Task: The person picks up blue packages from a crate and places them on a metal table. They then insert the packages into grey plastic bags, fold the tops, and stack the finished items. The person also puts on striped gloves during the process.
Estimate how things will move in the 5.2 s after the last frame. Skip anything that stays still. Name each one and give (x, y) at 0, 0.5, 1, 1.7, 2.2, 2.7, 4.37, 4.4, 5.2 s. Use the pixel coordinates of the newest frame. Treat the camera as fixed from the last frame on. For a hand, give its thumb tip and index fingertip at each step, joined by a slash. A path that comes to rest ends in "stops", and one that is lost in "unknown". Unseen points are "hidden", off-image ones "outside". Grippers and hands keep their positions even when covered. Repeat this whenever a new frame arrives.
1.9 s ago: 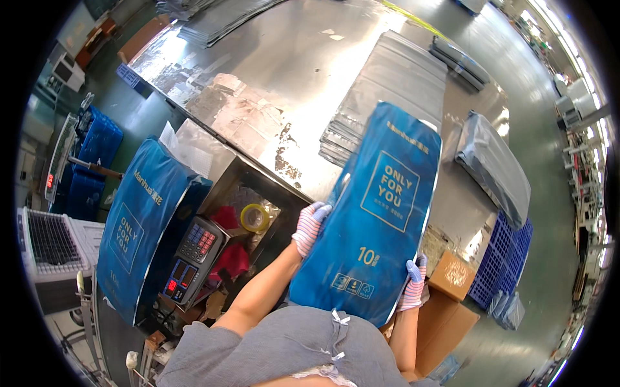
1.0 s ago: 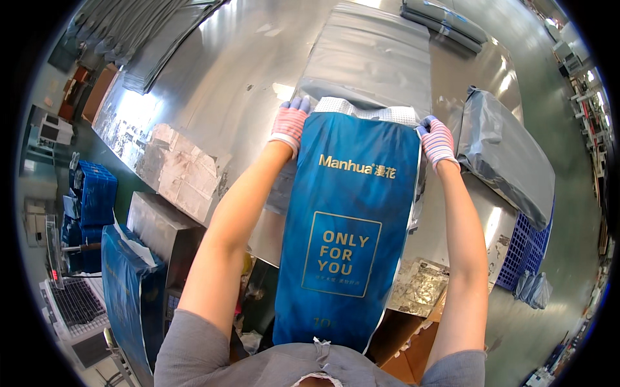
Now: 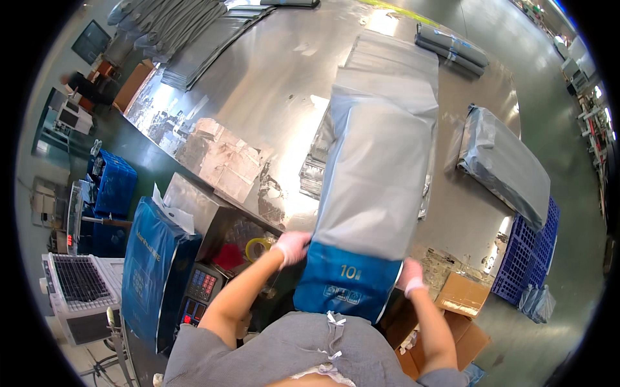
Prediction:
grey plastic mailing bag: (376, 169) (370, 187) (364, 200) (354, 211) (355, 223) (358, 223) (374, 160) stops
left hand: (314, 248)/(314, 240) (321, 287)/(329, 281) (284, 270)/(285, 277) (298, 276)/(306, 275) (290, 278)/(296, 275) (287, 227)/(288, 207) (312, 209)/(310, 210) (313, 208)/(310, 209) (282, 229)/(291, 236)
right hand: (396, 267)/(398, 263) (369, 296)/(371, 287) (399, 282)/(397, 290) (300, 275)/(298, 266) (401, 316)/(404, 313) (451, 339)/(463, 334) (430, 239)/(422, 234) (424, 239)/(420, 231) (419, 164)/(418, 173)

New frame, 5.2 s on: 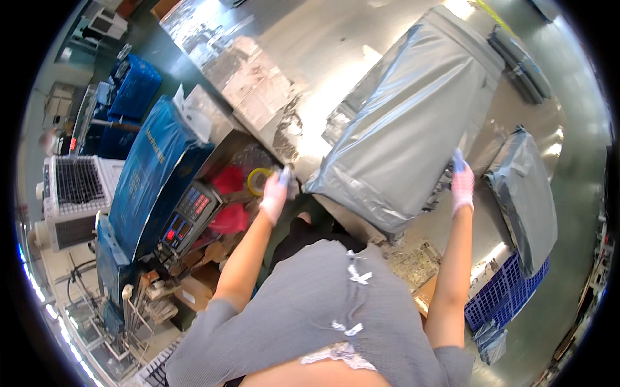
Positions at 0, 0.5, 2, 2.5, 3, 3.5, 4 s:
grey plastic mailing bag: (407, 131) (437, 133) (537, 174) stops
blue Manhua tissue package: (155, 174) (155, 174) (155, 174) (155, 174) (184, 143) (232, 96) (264, 98)
left hand: (292, 168)/(298, 178) (329, 180)/(341, 173) (404, 134)/(400, 106) (235, 147)/(221, 138) (129, 184)/(119, 192) (165, 144)/(163, 141) (187, 158)/(197, 149)
right hand: (451, 156)/(446, 164) (455, 162)/(461, 186) (446, 123)/(457, 109) (426, 123)/(431, 108) (255, 171)/(256, 162) (228, 145)/(236, 145) (279, 97)/(274, 106)

